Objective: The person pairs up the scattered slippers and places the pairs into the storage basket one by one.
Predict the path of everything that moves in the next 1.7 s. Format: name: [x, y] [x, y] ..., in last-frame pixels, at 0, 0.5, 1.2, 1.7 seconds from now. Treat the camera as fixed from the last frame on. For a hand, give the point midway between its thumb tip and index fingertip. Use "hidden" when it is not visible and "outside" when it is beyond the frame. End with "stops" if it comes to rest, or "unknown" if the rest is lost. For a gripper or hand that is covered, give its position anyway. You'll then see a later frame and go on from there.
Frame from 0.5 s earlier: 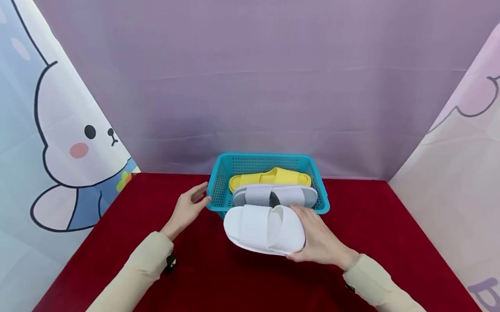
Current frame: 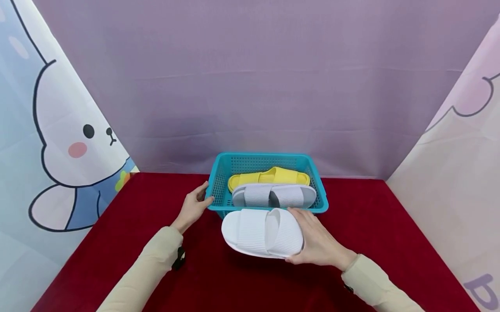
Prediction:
pair of white slippers: [263, 232] [267, 211] [274, 162] [274, 167]
right hand: [285, 234] [287, 214] [288, 162] [285, 165]

